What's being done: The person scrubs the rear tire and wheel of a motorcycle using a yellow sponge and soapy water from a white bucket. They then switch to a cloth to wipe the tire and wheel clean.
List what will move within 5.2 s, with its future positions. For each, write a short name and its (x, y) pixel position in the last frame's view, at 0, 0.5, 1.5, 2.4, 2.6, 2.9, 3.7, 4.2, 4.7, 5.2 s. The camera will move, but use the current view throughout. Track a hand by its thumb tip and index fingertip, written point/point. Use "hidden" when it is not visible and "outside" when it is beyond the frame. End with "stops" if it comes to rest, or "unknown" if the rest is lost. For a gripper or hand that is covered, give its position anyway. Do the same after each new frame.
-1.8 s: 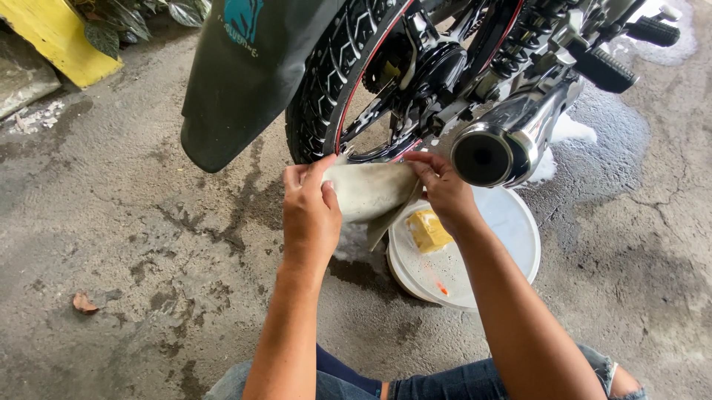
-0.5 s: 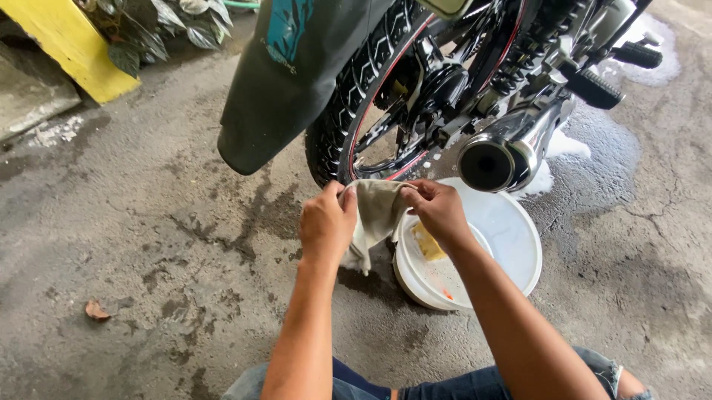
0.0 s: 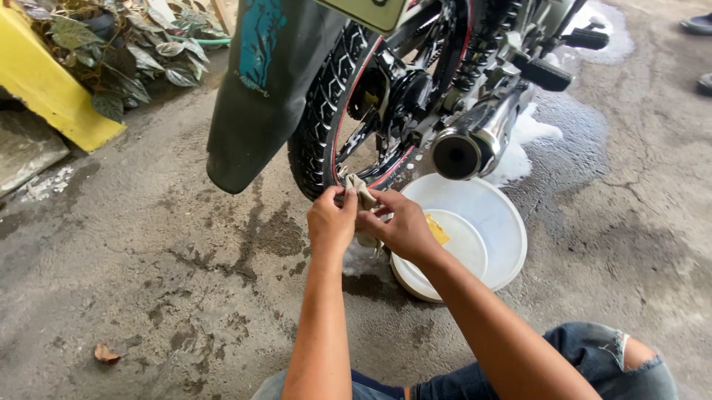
beige cloth: (363, 202) (377, 198) (397, 210) (394, 218) (395, 204) (397, 206) (415, 235) (418, 234) (389, 205) (413, 213)
left hand: (354, 193)/(350, 196) (387, 220)/(355, 172) (396, 232)/(393, 196) (402, 221)/(395, 198) (390, 194)/(389, 187) (381, 179)/(398, 197) (400, 185)/(393, 221) (390, 185)/(389, 220) (338, 185)/(360, 202) (384, 181)/(403, 216)
right hand: (360, 216)/(364, 191) (389, 189)/(383, 184) (410, 203)/(408, 204) (412, 210)/(404, 191) (414, 215)/(413, 198) (404, 226)/(407, 207) (406, 248)/(408, 242) (406, 255)/(397, 243) (397, 214)/(399, 196) (412, 227)/(418, 220)

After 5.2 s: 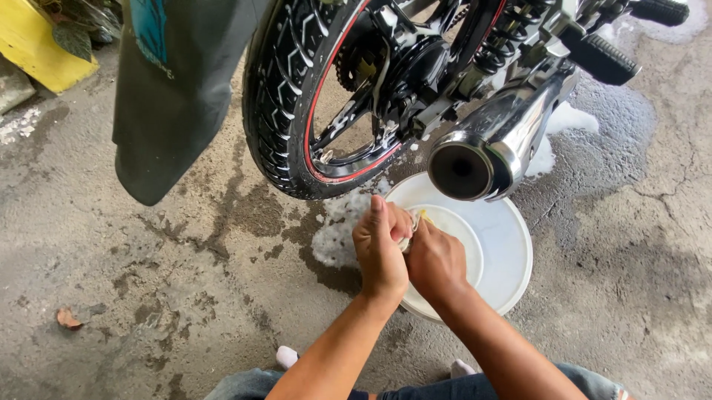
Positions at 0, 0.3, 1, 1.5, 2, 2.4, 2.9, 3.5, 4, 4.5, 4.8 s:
beige cloth: (408, 230) (406, 246) (404, 257) (404, 255) (395, 219) (369, 205) (356, 195) (375, 188) (346, 154) (345, 144) (359, 137)
left hand: (371, 198)/(390, 241) (376, 196)/(376, 239) (393, 200)/(379, 238) (393, 198)/(378, 235) (391, 199)/(387, 193) (368, 192)/(350, 175) (346, 192)/(318, 156) (332, 209)/(329, 193) (323, 206)/(339, 208) (329, 198)/(331, 185) (324, 201)/(336, 189)
right hand: (409, 239)/(417, 231) (394, 259)/(416, 261) (381, 260)/(408, 252) (380, 258)/(403, 250) (389, 255)/(391, 215) (398, 218)/(398, 207) (359, 215)/(363, 219) (403, 174)/(392, 167) (328, 183)/(344, 151) (341, 151)/(351, 157) (341, 182)/(337, 152)

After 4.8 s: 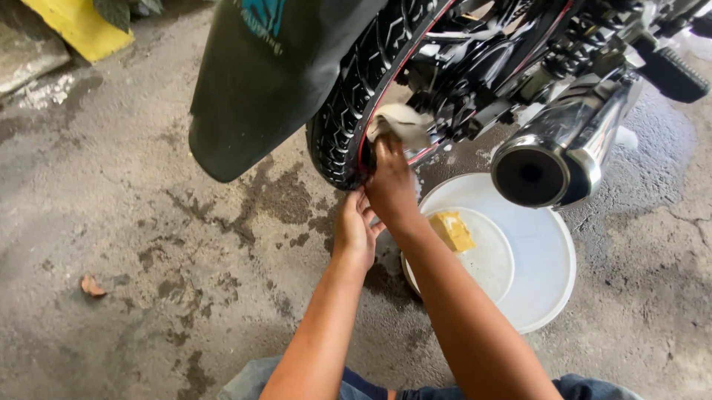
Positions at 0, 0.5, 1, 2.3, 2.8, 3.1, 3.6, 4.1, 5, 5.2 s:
beige cloth: (398, 127) (396, 127) (403, 123) (408, 128) (426, 122) (410, 122) (403, 124) (390, 152) (380, 147) (380, 138)
left hand: (361, 188)/(371, 177) (369, 185)/(373, 173) (370, 186)/(378, 177) (378, 182)/(385, 158) (376, 178)/(387, 163) (376, 175)/(392, 157) (382, 176)/(387, 149) (366, 171)/(382, 162) (371, 175)/(380, 166) (371, 179)/(374, 164)
right hand: (376, 171)/(374, 140) (379, 154)/(410, 112) (383, 149)/(428, 115) (432, 129)/(433, 122) (395, 126)/(441, 111) (389, 124)/(448, 113) (393, 138)/(448, 107) (373, 162)/(387, 156) (378, 165)/(382, 149) (379, 151)/(383, 137)

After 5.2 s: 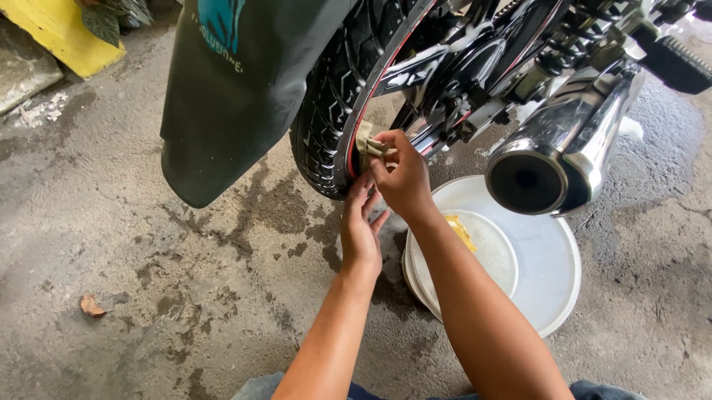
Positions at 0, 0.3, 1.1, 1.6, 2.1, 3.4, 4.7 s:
beige cloth: (373, 146) (369, 148) (373, 152) (374, 145) (376, 159) (370, 159) (369, 160)
left hand: (364, 188)/(367, 171) (372, 183)/(363, 169) (362, 190)/(361, 173) (344, 194)/(356, 175) (353, 199)/(363, 189) (356, 208)/(326, 199) (364, 229)/(321, 186)
right hand: (373, 159)/(376, 144) (366, 165)/(374, 139) (363, 168)/(371, 142) (367, 152)/(379, 141) (366, 177)/(365, 162) (368, 173)/(371, 156) (368, 174)/(377, 151)

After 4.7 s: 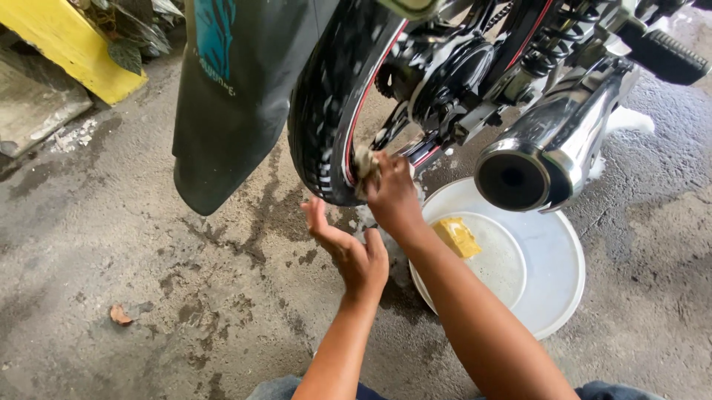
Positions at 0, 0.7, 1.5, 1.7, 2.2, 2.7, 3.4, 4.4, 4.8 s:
left hand: (365, 232)/(320, 193) (362, 232)/(311, 186) (363, 231)/(315, 187) (367, 237)/(326, 194) (358, 230)/(310, 190) (357, 232)/(311, 179) (365, 237)/(324, 182) (366, 230)/(332, 181) (386, 249)/(361, 207)
right hand: (369, 179)/(377, 156) (364, 177)/(376, 161) (367, 176)/(369, 160) (358, 168)/(364, 159) (363, 175)/(367, 167) (367, 178)/(379, 164) (361, 188)/(370, 169) (365, 187)/(376, 171) (366, 186)/(372, 169)

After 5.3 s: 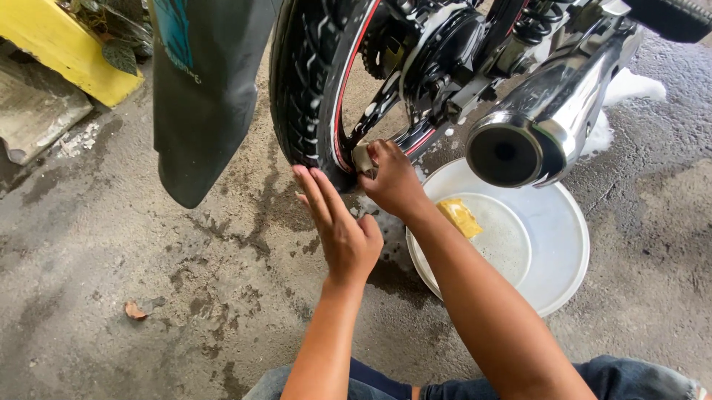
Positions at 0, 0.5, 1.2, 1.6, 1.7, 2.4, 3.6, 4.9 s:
left hand: (356, 219)/(314, 166) (382, 243)/(353, 196) (357, 224)/(318, 163) (390, 243)/(357, 197) (392, 242)/(367, 207) (352, 219)/(315, 163) (358, 221)/(311, 159) (365, 187)/(320, 126)

